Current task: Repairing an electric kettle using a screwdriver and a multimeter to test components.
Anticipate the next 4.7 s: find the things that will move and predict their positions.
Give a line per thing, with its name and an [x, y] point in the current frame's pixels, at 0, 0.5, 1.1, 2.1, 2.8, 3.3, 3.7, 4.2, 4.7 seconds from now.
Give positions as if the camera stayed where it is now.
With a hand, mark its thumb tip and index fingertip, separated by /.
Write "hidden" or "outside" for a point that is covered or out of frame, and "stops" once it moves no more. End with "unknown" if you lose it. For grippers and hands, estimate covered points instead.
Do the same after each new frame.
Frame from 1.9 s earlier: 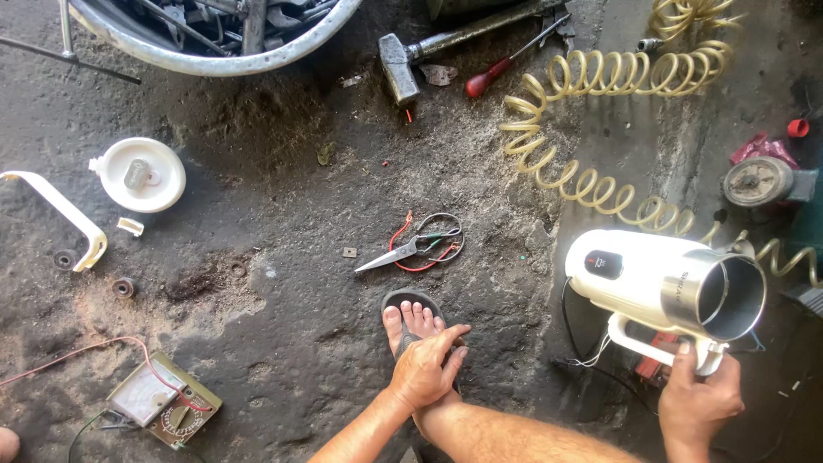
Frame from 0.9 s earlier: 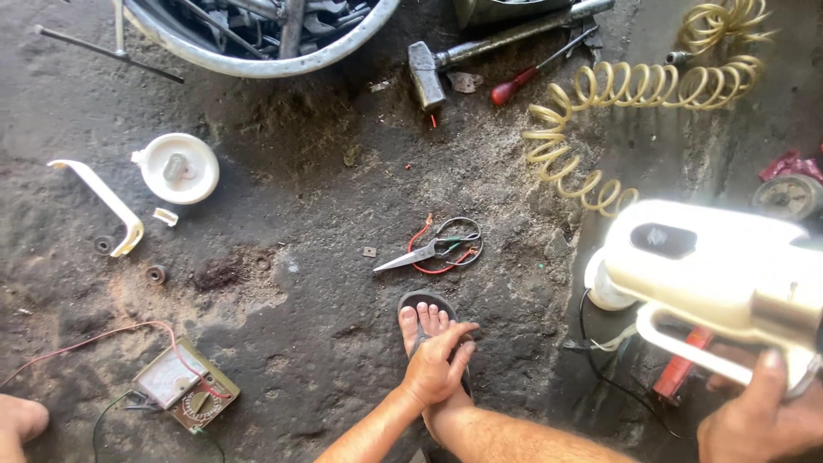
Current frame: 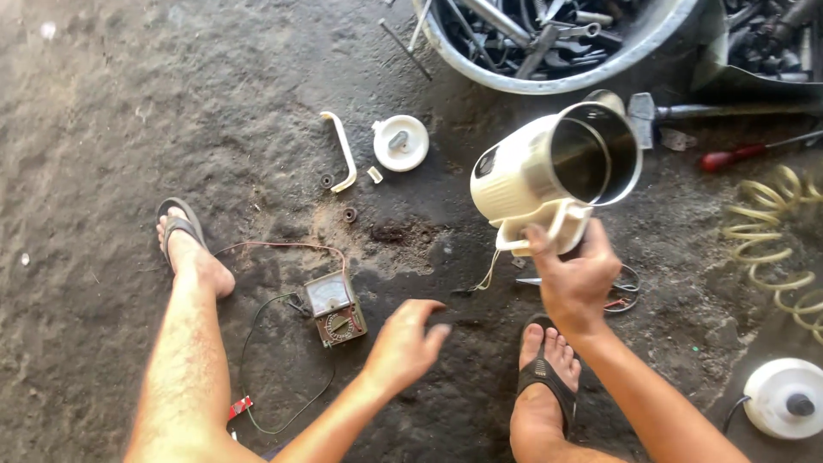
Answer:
white electric kettle body: [553, 174] [496, 175] [496, 176] [496, 176] [532, 179] [822, 418] outside outside outside
small black kettle switch: [463, 292] [463, 292] [463, 292] [449, 293] [474, 314] hidden hidden hidden hidden
left hand: [446, 327]/[438, 305] [442, 367]/[433, 346] [423, 339]/[416, 321] [437, 300]/[439, 280] [475, 323]/[478, 302] [469, 349]/[484, 314] [456, 321]/[463, 295] stops
right hand: [531, 228]/[549, 217] [467, 238]/[495, 231] [457, 310]/[464, 292] [453, 297]/[453, 284] [550, 246]/[568, 246] outside outside outside outside

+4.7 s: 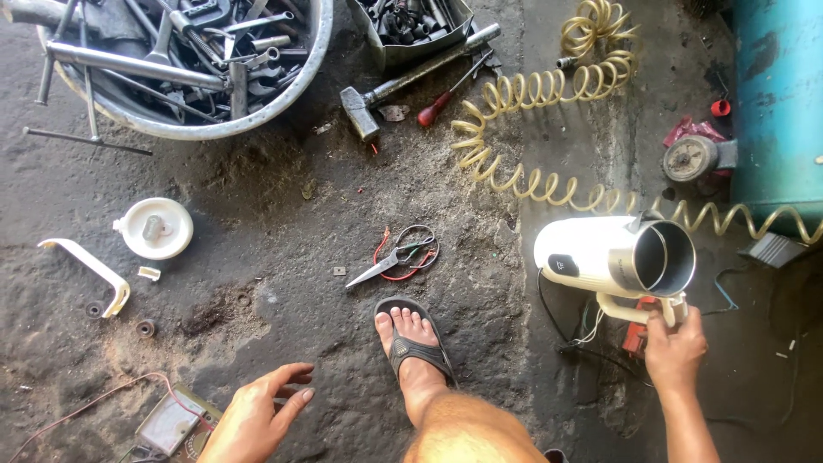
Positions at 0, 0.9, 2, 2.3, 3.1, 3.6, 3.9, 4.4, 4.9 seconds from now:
white electric kettle body: [613, 260] [594, 227] [314, 215] [306, 236] [287, 266] stops
small black kettle switch: hidden hidden [311, 378] [272, 370] [260, 374] [258, 373] [253, 373] [233, 382] [245, 377]
left hand: [309, 394]/[309, 365] [312, 403]/[309, 373] [308, 383]/[313, 369] [274, 376]/[272, 360] [247, 374]/[263, 356] [233, 380]/[255, 356] [231, 378]/[249, 351] [223, 376]/[240, 351] [242, 382]/[245, 361]
right hand: [656, 312]/[664, 308] [632, 282]/[629, 265] [312, 272]/[324, 260] [298, 296]/[315, 283] [302, 343]/[293, 312] stops

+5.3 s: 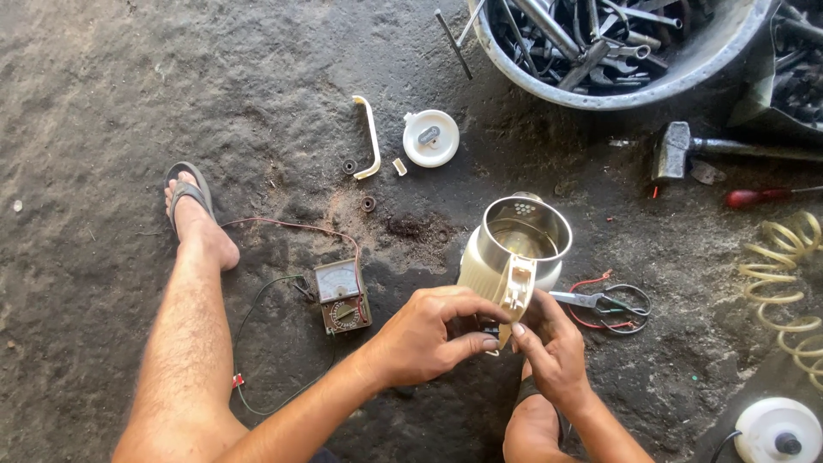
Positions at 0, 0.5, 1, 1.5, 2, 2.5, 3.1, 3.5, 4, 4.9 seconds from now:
white electric kettle body: [516, 251] [505, 251] [502, 243] [502, 254] [501, 254] [503, 256] [502, 257] [504, 260] [507, 264] [514, 285]
small black kettle switch: [487, 324] [505, 300] [521, 279] [522, 271] [526, 270] [538, 272] [545, 271] [554, 279] [552, 284] [551, 331]
left hand: [494, 346]/[506, 314] [498, 313]/[509, 287] [507, 294]/[519, 263] [498, 333]/[500, 300] [496, 325]/[502, 308] [496, 320]/[497, 307] [499, 321]/[499, 304] [512, 331]/[508, 319] [518, 343]/[508, 335] [515, 378]/[516, 355]
right hand: [517, 325]/[519, 289] [508, 323]/[501, 287] [506, 306]/[511, 274] [509, 297]/[508, 272] [506, 297]/[507, 274] [520, 292]/[540, 259] [533, 293]/[543, 270] [547, 288]/[557, 280] [539, 287]/[566, 287] [530, 339]/[556, 309]

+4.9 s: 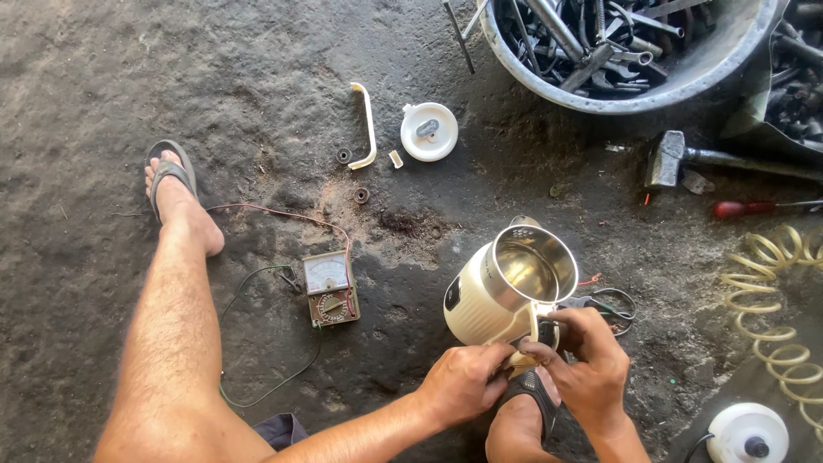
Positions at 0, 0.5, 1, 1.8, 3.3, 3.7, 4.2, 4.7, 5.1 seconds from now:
small black kettle switch: [547, 332] [528, 331] [525, 329] [507, 349] [515, 359] [514, 355] stops
left hand: [506, 378]/[508, 355] [497, 379]/[500, 354] [490, 373]/[499, 348] [498, 348]/[509, 344] [504, 354]/[513, 345] [507, 352]/[518, 337] [505, 362]/[515, 341] stops
right hand: [525, 340]/[552, 311] [520, 345]/[533, 314] [523, 344]/[534, 318] [516, 375]/[512, 356] [514, 381]/[521, 347] [514, 381]/[519, 345] [506, 371]/[529, 343] [513, 374]/[524, 350] [509, 370]/[534, 339]

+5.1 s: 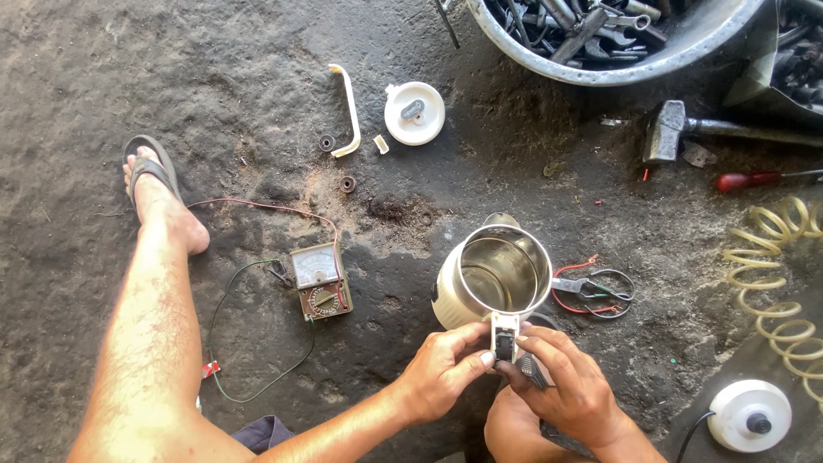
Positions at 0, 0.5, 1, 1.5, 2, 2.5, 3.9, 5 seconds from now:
white electric kettle body: [491, 279] [490, 272] [488, 265] [486, 261] [436, 254] [124, 176] [27, 145] [26, 145]
small black kettle switch: [504, 345] [500, 331] [500, 316] [496, 313] [396, 267] [47, 194] outside outside
round white kettle lid: [414, 113] [414, 113] [414, 113] [414, 113] [414, 113] [414, 113] [431, 145] [437, 148]
left hand: [491, 357]/[506, 331] [488, 338]/[504, 316] [487, 326]/[500, 302] [482, 321]/[496, 299] [393, 290]/[418, 281] outside/[99, 181] outside/[10, 138] outside/[14, 156]
right hand: [500, 365]/[524, 333] [504, 357]/[522, 321] [504, 342]/[524, 302] [500, 335]/[523, 296] [562, 310]/[579, 282] [579, 214]/[582, 192] [443, 119]/[437, 121] [368, 137]/[374, 133]

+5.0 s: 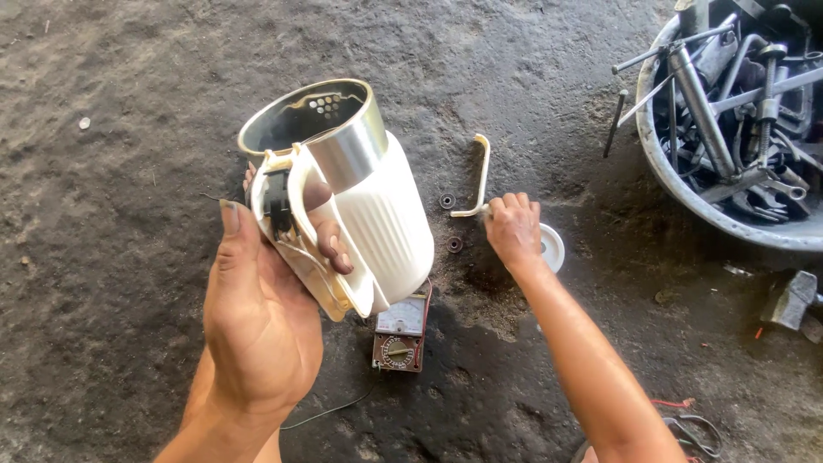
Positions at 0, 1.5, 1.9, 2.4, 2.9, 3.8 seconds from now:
white electric kettle body: [341, 195] [574, 206] [536, 201] [499, 203] [524, 215] [457, 233]
small black kettle switch: [278, 202] [515, 188] [476, 193] [442, 194] [472, 203] [405, 224]
scissors with red wire: [688, 431] [688, 431] [688, 431] [687, 417] outside outside
metal hammer: [796, 301] [796, 301] [796, 301] [796, 301] [796, 301] [770, 365]
left hand: [216, 211]/[317, 196] [493, 181]/[523, 223] [455, 197]/[479, 236] [432, 202]/[450, 229] [465, 197]/[474, 234] [395, 217]/[426, 243]
right hand: [486, 212]/[492, 211] outside outside [663, 435]/[671, 402] outside [745, 364]/[770, 362]

